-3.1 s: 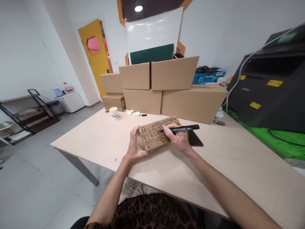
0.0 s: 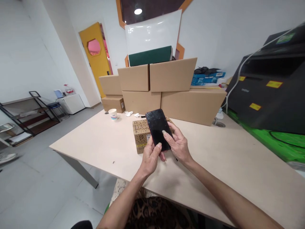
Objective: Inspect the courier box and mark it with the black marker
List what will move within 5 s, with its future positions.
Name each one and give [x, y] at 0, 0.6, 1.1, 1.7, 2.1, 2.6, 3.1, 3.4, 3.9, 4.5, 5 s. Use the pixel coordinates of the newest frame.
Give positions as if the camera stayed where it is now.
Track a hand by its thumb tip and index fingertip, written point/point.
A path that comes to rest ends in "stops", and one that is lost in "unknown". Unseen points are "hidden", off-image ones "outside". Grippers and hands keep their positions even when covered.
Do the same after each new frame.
speckled cardboard courier box with yellow tape: [142, 135] [142, 135] [142, 135] [142, 135] [142, 135] [142, 135] [155, 129] [156, 138] [159, 131] [163, 130] [163, 136]
black marker: [179, 150] [179, 150] [179, 150] [179, 150] [179, 150] [180, 142] [180, 129] [180, 129] hidden hidden hidden
smartphone with magenta case: [159, 130] [153, 130] [154, 131] [190, 133] [189, 137] [199, 135] stops
left hand: [163, 143]/[162, 135] [159, 141]/[158, 135] [160, 142]/[159, 133] [144, 143]/[141, 133] [140, 142]/[137, 133] [133, 140]/[129, 132] [130, 132]/[135, 127] [128, 136]/[132, 132] [136, 139]/[134, 129] [153, 131]/[157, 122] [142, 127]/[135, 121]
right hand: [163, 132]/[163, 123] [158, 131]/[160, 122] [161, 131]/[165, 123] [190, 128]/[193, 130] [191, 136]/[193, 136] [179, 146]/[180, 147] [179, 130]/[170, 132] [184, 127]/[171, 133] [187, 128]/[175, 130] [184, 131]/[174, 133] [194, 128]/[182, 130]

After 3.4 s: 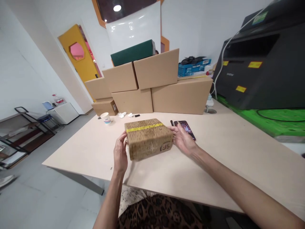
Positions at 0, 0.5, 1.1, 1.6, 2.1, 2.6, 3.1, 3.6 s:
speckled cardboard courier box with yellow tape: [149, 138] [150, 131] [154, 129] [156, 135] [153, 136] [158, 138] [159, 148] [164, 132]
left hand: [121, 140]/[126, 135] [130, 142]/[128, 131] [144, 132]/[147, 122] [133, 129]/[127, 123] [141, 139]/[130, 121] [140, 152]/[132, 134] [160, 166]/[141, 145] [133, 132]/[132, 122]
right hand: [176, 122]/[165, 129] [178, 122]/[168, 126] [177, 125]/[168, 129] [186, 120]/[176, 124] [183, 122]/[176, 126] [189, 120]/[182, 125] [174, 127]/[177, 130] [184, 120]/[182, 120]

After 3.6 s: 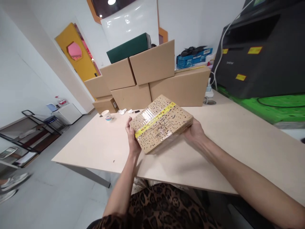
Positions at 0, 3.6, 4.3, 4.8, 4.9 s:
speckled cardboard courier box with yellow tape: [161, 124] [154, 132] [164, 131] [158, 120] [156, 122]
right hand: [182, 112]/[179, 112] [166, 122]/[162, 114] [169, 115]/[159, 122] [171, 114]/[160, 123] [169, 118]/[162, 127]

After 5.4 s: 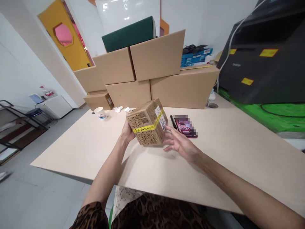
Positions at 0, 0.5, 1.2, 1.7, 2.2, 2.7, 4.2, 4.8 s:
speckled cardboard courier box with yellow tape: [147, 123] [139, 127] [139, 126] [141, 127] [140, 127] [140, 126] [143, 127] [143, 127]
black marker: [173, 123] [173, 123] [173, 123] [172, 121] [173, 114] [177, 106] [161, 108] [158, 110]
left hand: [131, 112]/[142, 112] [110, 126]/[121, 122] [123, 123]/[120, 123] [123, 125]/[119, 120] [122, 124]/[119, 120] [122, 124]/[120, 121] [124, 123]/[123, 122] [124, 124]/[123, 123]
right hand: [168, 129]/[161, 127] [159, 123]/[160, 118] [161, 115]/[159, 121] [173, 128]/[172, 126] [171, 114]/[174, 113] [169, 112]/[172, 113] [154, 110]/[159, 115] [154, 113]/[159, 119]

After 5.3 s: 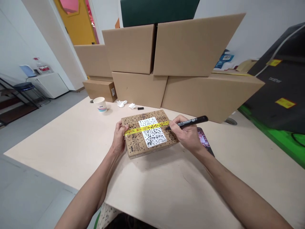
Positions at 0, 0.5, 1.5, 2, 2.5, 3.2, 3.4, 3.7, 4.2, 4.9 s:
speckled cardboard courier box with yellow tape: [150, 133] [150, 133] [150, 132] [151, 131] [144, 132] [141, 131] [138, 131] [138, 132] [141, 137] [141, 137]
black marker: [187, 123] [192, 121] [179, 131] [197, 130] stops
smartphone with magenta case: [204, 141] [204, 141] [204, 141] [204, 141] [204, 141] [204, 141] [204, 141] [204, 141] [197, 139] [197, 140]
right hand: [169, 122]/[175, 129] [169, 120]/[175, 128] [173, 134]/[181, 137] [171, 119]/[171, 132] [168, 123]/[165, 128] [174, 121]/[175, 129] [169, 117]/[160, 125] [172, 118]/[158, 116] [197, 129]/[200, 125] [206, 139]/[206, 137]

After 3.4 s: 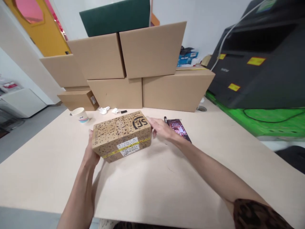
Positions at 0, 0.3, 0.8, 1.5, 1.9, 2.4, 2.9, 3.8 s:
speckled cardboard courier box with yellow tape: [122, 135] [120, 136] [125, 141] stops
smartphone with magenta case: [179, 130] [179, 130] [179, 131] [178, 132] [178, 134] [165, 138] [147, 148] hidden
left hand: [88, 127]/[102, 127] [87, 130]/[99, 129] [100, 137]/[90, 130] [182, 141]/[180, 137] [184, 140]/[183, 137] [176, 150]/[161, 139] [154, 163]/[144, 141] [139, 160]/[127, 139]
right hand: [146, 117]/[141, 126] [147, 117]/[137, 118] [177, 122]/[178, 118] [185, 129]/[185, 127] [183, 130]/[183, 131] [179, 135]/[170, 136] [161, 159]/[156, 156] unknown

